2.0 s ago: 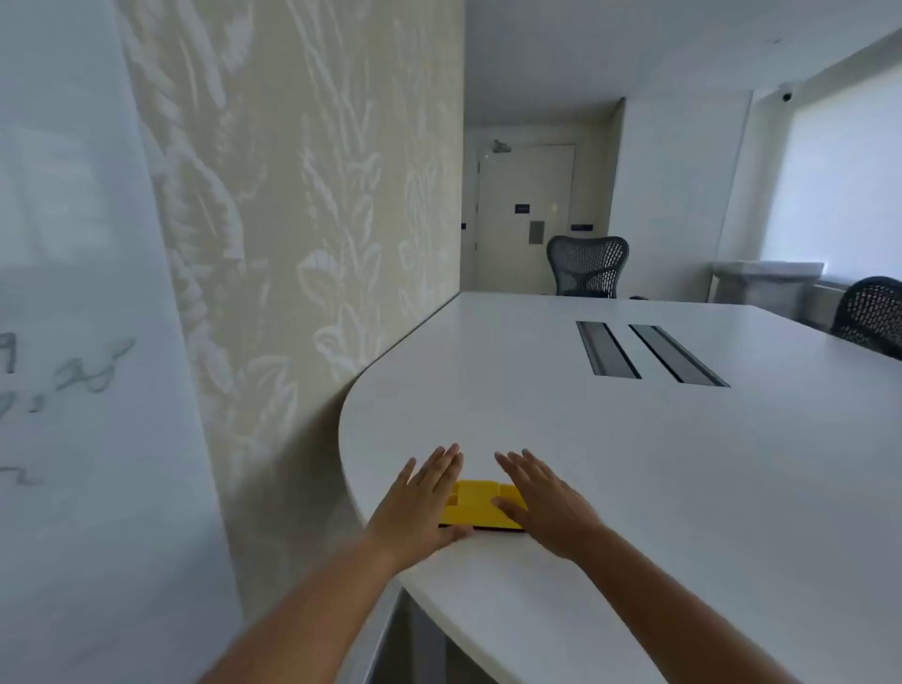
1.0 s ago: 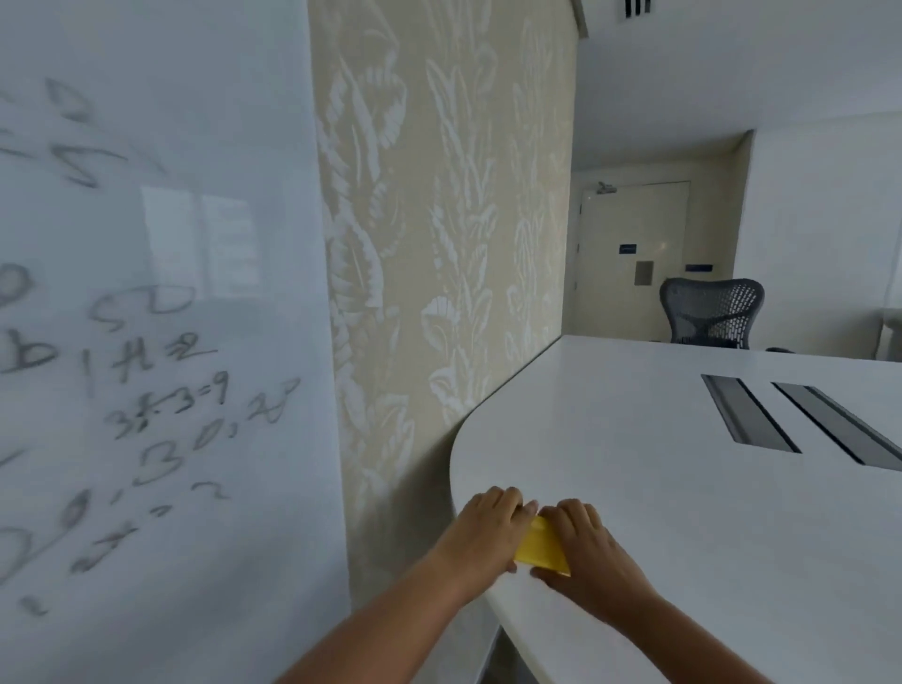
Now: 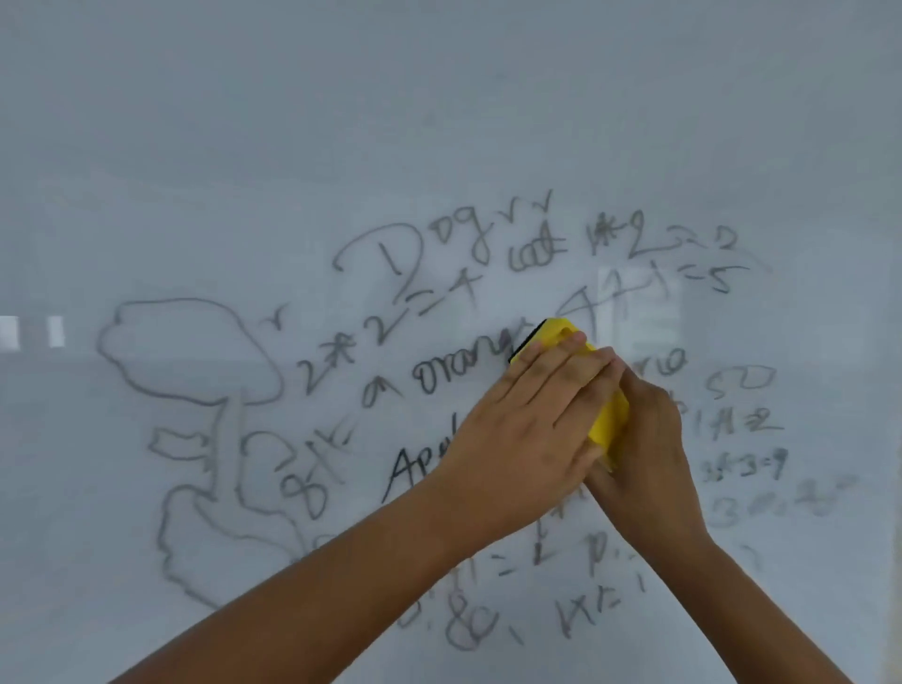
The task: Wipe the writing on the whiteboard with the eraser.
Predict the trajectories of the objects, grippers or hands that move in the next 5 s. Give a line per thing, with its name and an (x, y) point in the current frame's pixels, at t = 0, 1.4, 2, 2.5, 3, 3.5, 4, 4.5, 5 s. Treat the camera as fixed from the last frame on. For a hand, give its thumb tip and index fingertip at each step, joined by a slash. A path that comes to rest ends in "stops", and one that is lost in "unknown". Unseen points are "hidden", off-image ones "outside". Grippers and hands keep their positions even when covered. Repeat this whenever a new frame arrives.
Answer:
yellow whiteboard eraser: (581, 386) (381, 279) (252, 385) (251, 343) (208, 325) (170, 339) (195, 397) (154, 510) (154, 584)
left hand: (590, 427)/(600, 358) (88, 235)/(90, 172) (86, 240)/(89, 176) (61, 240)/(73, 180) (37, 256)/(64, 181) (40, 255)/(64, 180) (36, 246)/(49, 173) (45, 245)/(62, 181) (42, 253)/(74, 192)
right hand: (559, 436)/(604, 360) (363, 297)/(402, 234) (246, 410)/(252, 339) (238, 374)/(242, 304) (202, 357)/(202, 289) (181, 378)/(157, 304) (192, 432)/(185, 362) (168, 549)/(130, 482) (171, 562)/(146, 544)

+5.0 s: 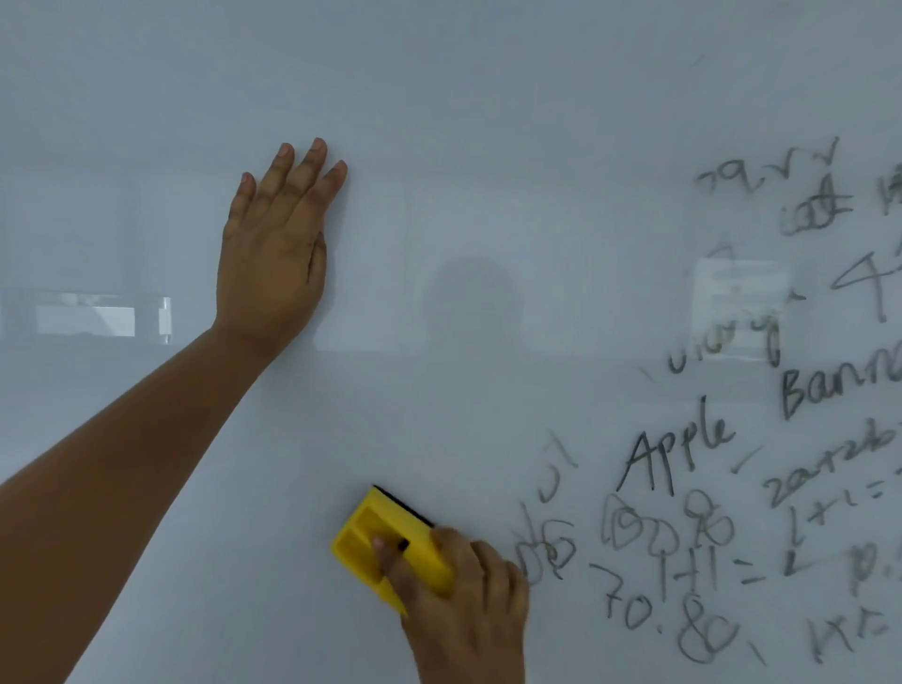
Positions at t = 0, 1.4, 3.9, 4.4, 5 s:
yellow whiteboard eraser: (403, 556) (514, 558) hidden (707, 430) (735, 424)
right hand: (415, 535)/(389, 515) (511, 584)/(494, 529) unknown

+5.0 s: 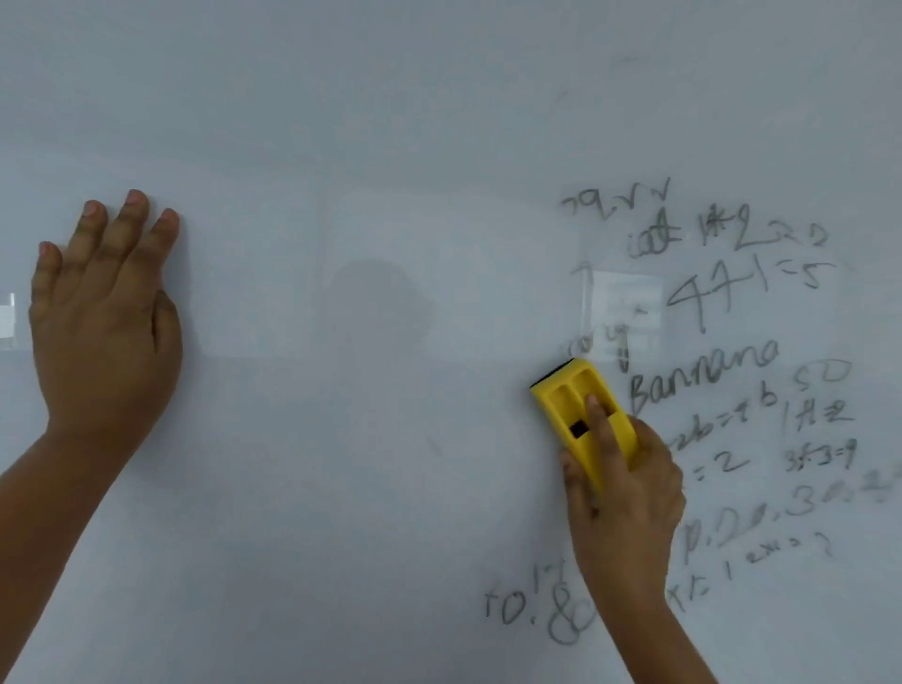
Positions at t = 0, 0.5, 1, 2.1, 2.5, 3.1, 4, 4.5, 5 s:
yellow whiteboard eraser: (589, 424) (683, 355) (693, 296) (634, 289) (606, 255) (628, 319) (623, 608) (601, 621) (645, 627)
left hand: (148, 278)/(163, 211) (432, 309)/(442, 247) (440, 308)/(445, 248) (440, 314)/(441, 252) (438, 316)/(443, 253) (434, 318)/(444, 258) (429, 319)/(442, 260) (428, 323)/(441, 262) (430, 336)/(438, 278)
right hand: (559, 444)/(587, 390) (643, 375)/(698, 316) (660, 313)/(723, 256) (613, 322)/(641, 259) (601, 292)/(617, 221) (606, 350)/(641, 288) (587, 635)/(608, 568) (536, 666)/(586, 576) (595, 668)/(659, 590)

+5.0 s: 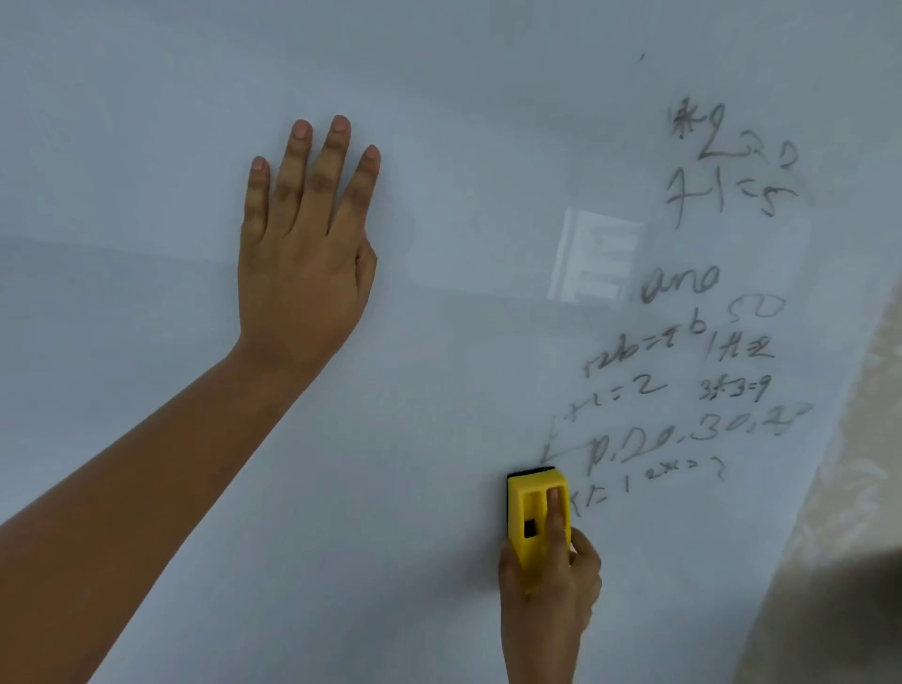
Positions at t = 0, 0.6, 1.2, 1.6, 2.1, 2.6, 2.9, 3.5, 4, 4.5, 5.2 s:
yellow whiteboard eraser: (540, 527) (582, 536) (616, 554) (635, 502) (680, 455) (725, 427) (773, 426) (753, 415) (761, 450) (783, 410) (664, 358)
left hand: (339, 211)/(352, 139) (383, 349)/(382, 282) (388, 350)/(382, 286) (386, 347)/(380, 282) (471, 365)/(483, 307) (471, 367)/(481, 310) (473, 368)/(480, 311) (473, 368)/(480, 313) (474, 370)/(479, 314) stops
right hand: (489, 559)/(558, 496) (559, 568)/(607, 506) (574, 563)/(648, 520) (602, 490)/(686, 464) (664, 440)/(739, 427) (708, 409)/(777, 400) (767, 407)/(834, 406) (735, 401)/(797, 394) (748, 435)/(803, 432) (776, 389)/(832, 395) (626, 376)/(687, 318)

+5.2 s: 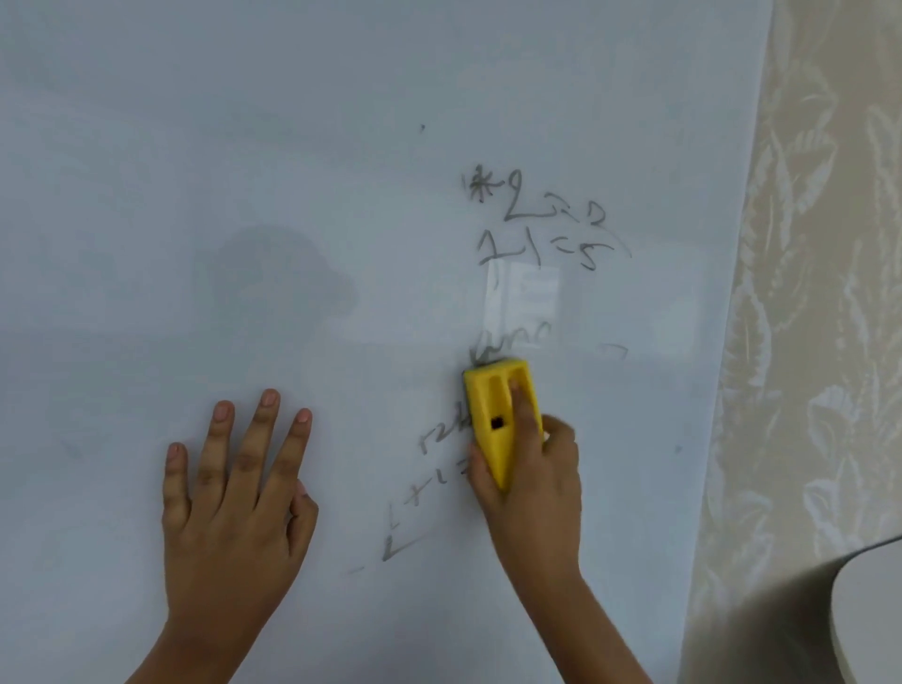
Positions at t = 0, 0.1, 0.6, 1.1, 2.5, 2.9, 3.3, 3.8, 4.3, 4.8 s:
yellow whiteboard eraser: (506, 422) (537, 439) (546, 411) (544, 374) (586, 429) (606, 350) (497, 319) (494, 287) (557, 236) (591, 264)
left hand: (280, 469)/(283, 403) (279, 470)/(281, 404) (280, 475)/(284, 408) (282, 477)/(285, 410) (272, 481)/(285, 410) (274, 483)/(287, 412) (280, 482)/(291, 414) (280, 484)/(290, 414) (286, 484)/(291, 413) (300, 285)/(282, 213)
right hand: (472, 445)/(521, 378) (500, 463)/(544, 399) (507, 430)/(557, 368) (512, 386)/(569, 338) (552, 437)/(605, 387) (573, 336)/(651, 311) (468, 340)/(509, 289) (461, 306)/(504, 254) (522, 249)/(579, 210) (559, 272)/(619, 240)

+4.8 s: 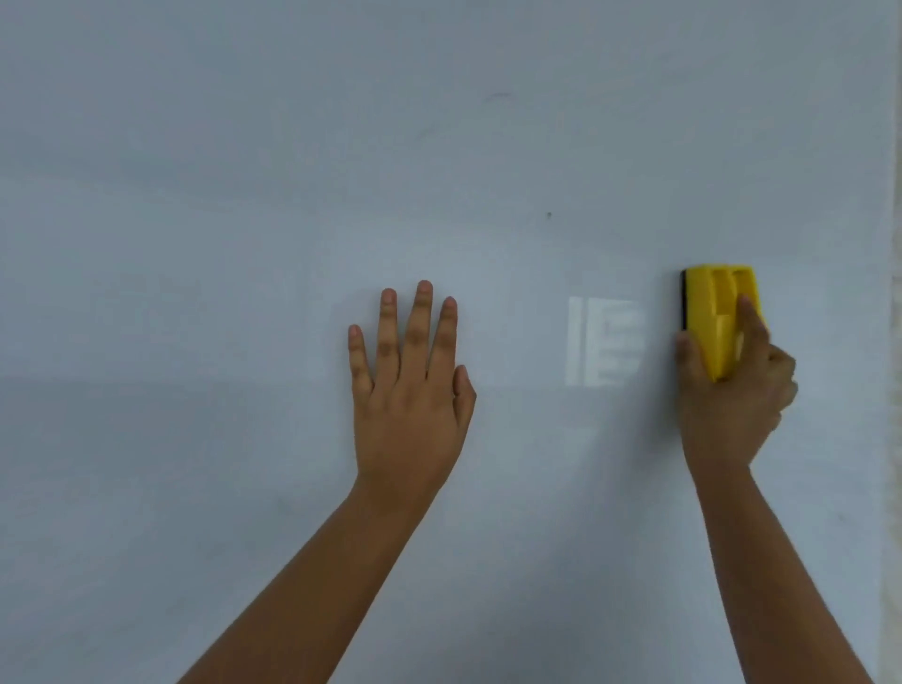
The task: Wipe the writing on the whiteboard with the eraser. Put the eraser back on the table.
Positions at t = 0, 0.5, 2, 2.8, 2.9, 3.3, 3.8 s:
yellow whiteboard eraser: (722, 323) (748, 301) (827, 468) outside outside outside outside
left hand: (450, 360)/(433, 299) (448, 365)/(433, 301) (592, 522)/(626, 459) outside outside outside outside
right hand: (687, 332)/(751, 298) (713, 307)/(780, 272) (789, 481)/(872, 424) outside outside outside unknown

